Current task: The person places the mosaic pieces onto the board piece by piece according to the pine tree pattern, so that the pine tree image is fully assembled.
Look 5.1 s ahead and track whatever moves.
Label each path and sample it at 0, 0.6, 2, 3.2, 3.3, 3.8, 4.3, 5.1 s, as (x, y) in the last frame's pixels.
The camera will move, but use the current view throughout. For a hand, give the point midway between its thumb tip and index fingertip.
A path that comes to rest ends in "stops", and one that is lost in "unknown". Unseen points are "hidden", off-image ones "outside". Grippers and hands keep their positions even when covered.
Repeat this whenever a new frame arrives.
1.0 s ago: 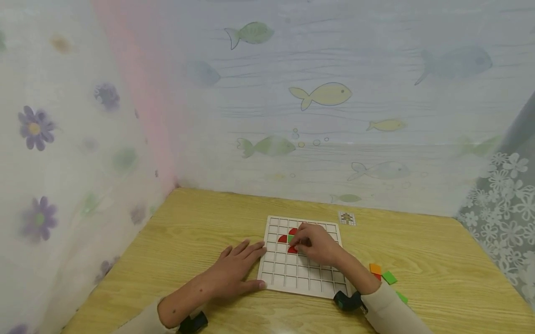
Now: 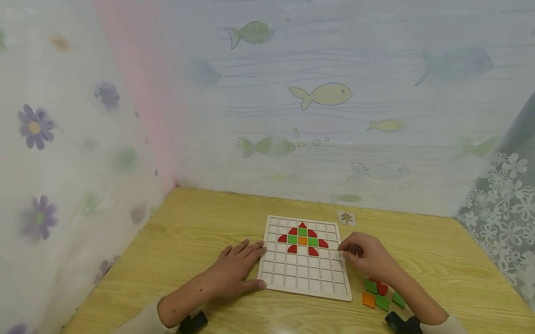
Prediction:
green square mosaic piece: (371, 287) (371, 287) (368, 285) (339, 265) (335, 263) (312, 250) (303, 247) (302, 250)
right hand: (337, 252) (356, 268) (363, 285) (335, 261) (331, 259) (310, 247) (300, 244) (299, 248)

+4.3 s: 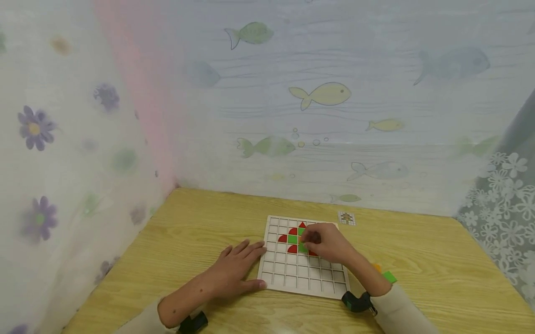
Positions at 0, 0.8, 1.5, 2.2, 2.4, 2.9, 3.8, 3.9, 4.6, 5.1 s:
red quarter-circle mosaic piece: hidden hidden hidden (376, 281) (376, 281) (376, 281) (377, 279) (377, 279) (378, 278) (369, 273)
right hand: (300, 244) (299, 248) (313, 248) (343, 257) (353, 261) (371, 270) (372, 279) (372, 279) (372, 279) (364, 271)

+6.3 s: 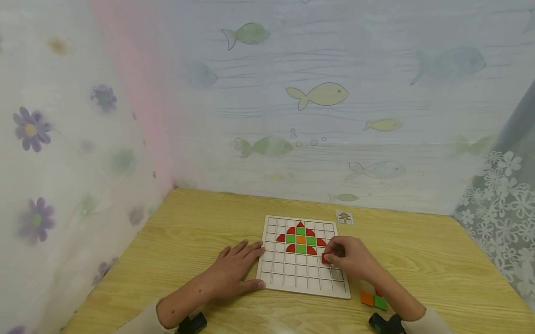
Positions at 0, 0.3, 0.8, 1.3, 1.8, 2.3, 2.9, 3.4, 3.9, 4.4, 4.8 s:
red quarter-circle mosaic piece: (378, 292) (378, 292) (378, 292) (378, 292) (378, 292) (378, 292) (380, 292) (378, 290) (367, 278) (345, 273) (325, 263)
right hand: (322, 257) (320, 258) (320, 261) (326, 257) (349, 259) (368, 265) (373, 291) (373, 290) (358, 278) (338, 275) (321, 263)

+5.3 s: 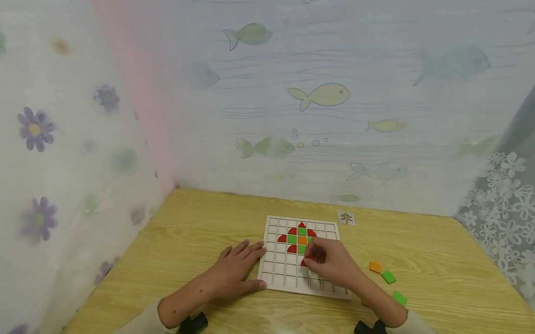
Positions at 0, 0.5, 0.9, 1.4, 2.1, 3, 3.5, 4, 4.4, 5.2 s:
red quarter-circle mosaic piece: (305, 263) (289, 255) (280, 254) stops
right hand: (302, 260) (287, 253) (278, 250) (277, 254) (281, 256) (325, 253) (357, 258) (378, 265) (380, 272) (381, 271)

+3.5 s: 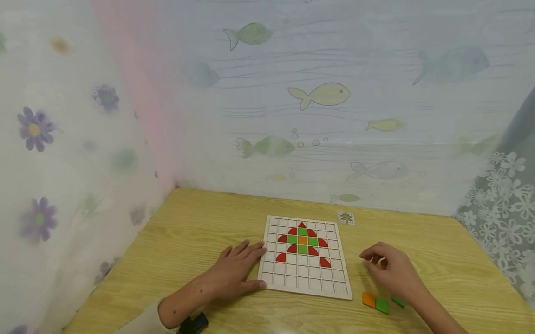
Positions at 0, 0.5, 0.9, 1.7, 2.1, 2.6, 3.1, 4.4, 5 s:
green square mosaic piece: (391, 278) (391, 278) (388, 275) (390, 274) (377, 271) (351, 267) (325, 264) (292, 259) (292, 260)
right hand: (359, 260) (379, 266) (382, 273) (382, 272) (367, 272) (345, 267) (321, 262) (290, 255) (290, 256)

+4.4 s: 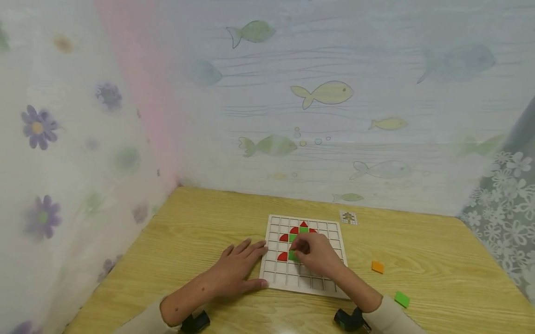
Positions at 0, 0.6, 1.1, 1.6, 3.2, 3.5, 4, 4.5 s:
green square mosaic piece: (383, 305) (383, 305) (383, 305) (383, 305) (382, 303) (383, 303) (382, 302) (372, 289)
right hand: (291, 252) (291, 254) (308, 255) (340, 262) (377, 303) (378, 306) (380, 301) (370, 287)

